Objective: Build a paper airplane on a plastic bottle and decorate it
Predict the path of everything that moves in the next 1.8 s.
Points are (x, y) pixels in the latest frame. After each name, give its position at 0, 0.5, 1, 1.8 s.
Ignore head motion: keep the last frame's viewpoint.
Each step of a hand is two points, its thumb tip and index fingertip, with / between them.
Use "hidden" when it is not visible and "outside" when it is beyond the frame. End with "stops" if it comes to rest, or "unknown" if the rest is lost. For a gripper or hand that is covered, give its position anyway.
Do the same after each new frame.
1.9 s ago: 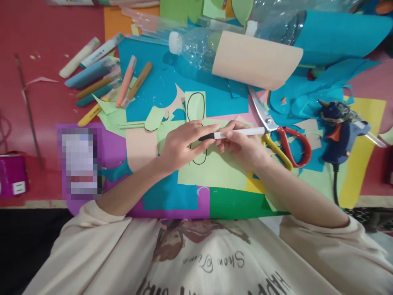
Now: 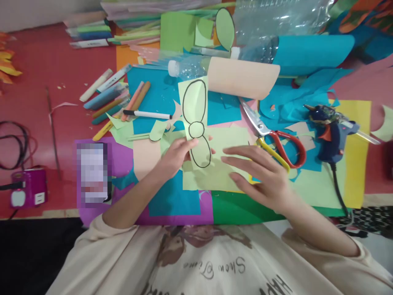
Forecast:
light green paper strip with propeller drawing: (196, 129) (199, 132) (194, 126) (160, 127)
scissors with red and yellow handles: (265, 134) (265, 134) (265, 134) (301, 157)
left hand: (205, 139)/(207, 148) (204, 141)/(214, 145) (199, 133)/(209, 137) (196, 129)/(191, 148)

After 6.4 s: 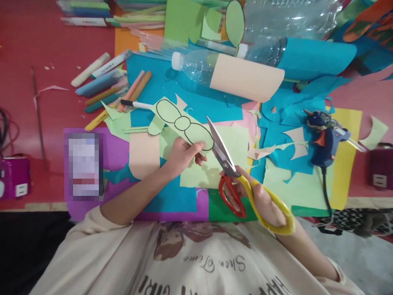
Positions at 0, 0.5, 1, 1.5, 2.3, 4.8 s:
light green paper strip with propeller drawing: (182, 123) (185, 122) (186, 123) (191, 120) (189, 118) hidden
scissors with red and yellow handles: (233, 173) (236, 174) (239, 176) (242, 179) (241, 178) (238, 175)
left hand: (207, 144)/(199, 160) (206, 145)/(200, 159) (207, 145)/(200, 155) (207, 137)/(203, 147) (204, 137)/(203, 145) unknown

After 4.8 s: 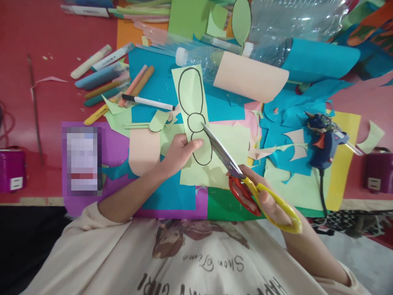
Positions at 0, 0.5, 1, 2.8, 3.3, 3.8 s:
light green paper strip with propeller drawing: hidden hidden (200, 121) (205, 134) stops

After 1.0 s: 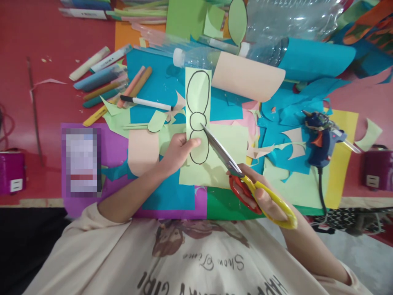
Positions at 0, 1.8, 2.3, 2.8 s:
light green paper strip with propeller drawing: (198, 121) (203, 134) stops
right hand: (259, 194)/(229, 181) (269, 189)/(218, 174) unknown

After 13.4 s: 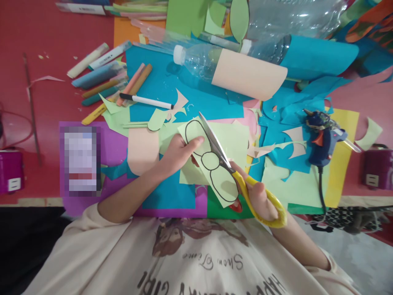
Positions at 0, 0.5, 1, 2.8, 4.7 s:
light green paper strip with propeller drawing: (210, 161) (209, 161) (207, 161) (171, 139) (173, 149)
scissors with red and yellow handles: hidden hidden hidden (219, 171) (218, 161)
left hand: (204, 138)/(196, 149) (205, 139)/(195, 152) (204, 139)/(189, 151) (193, 130)/(193, 145) (192, 136)/(185, 154)

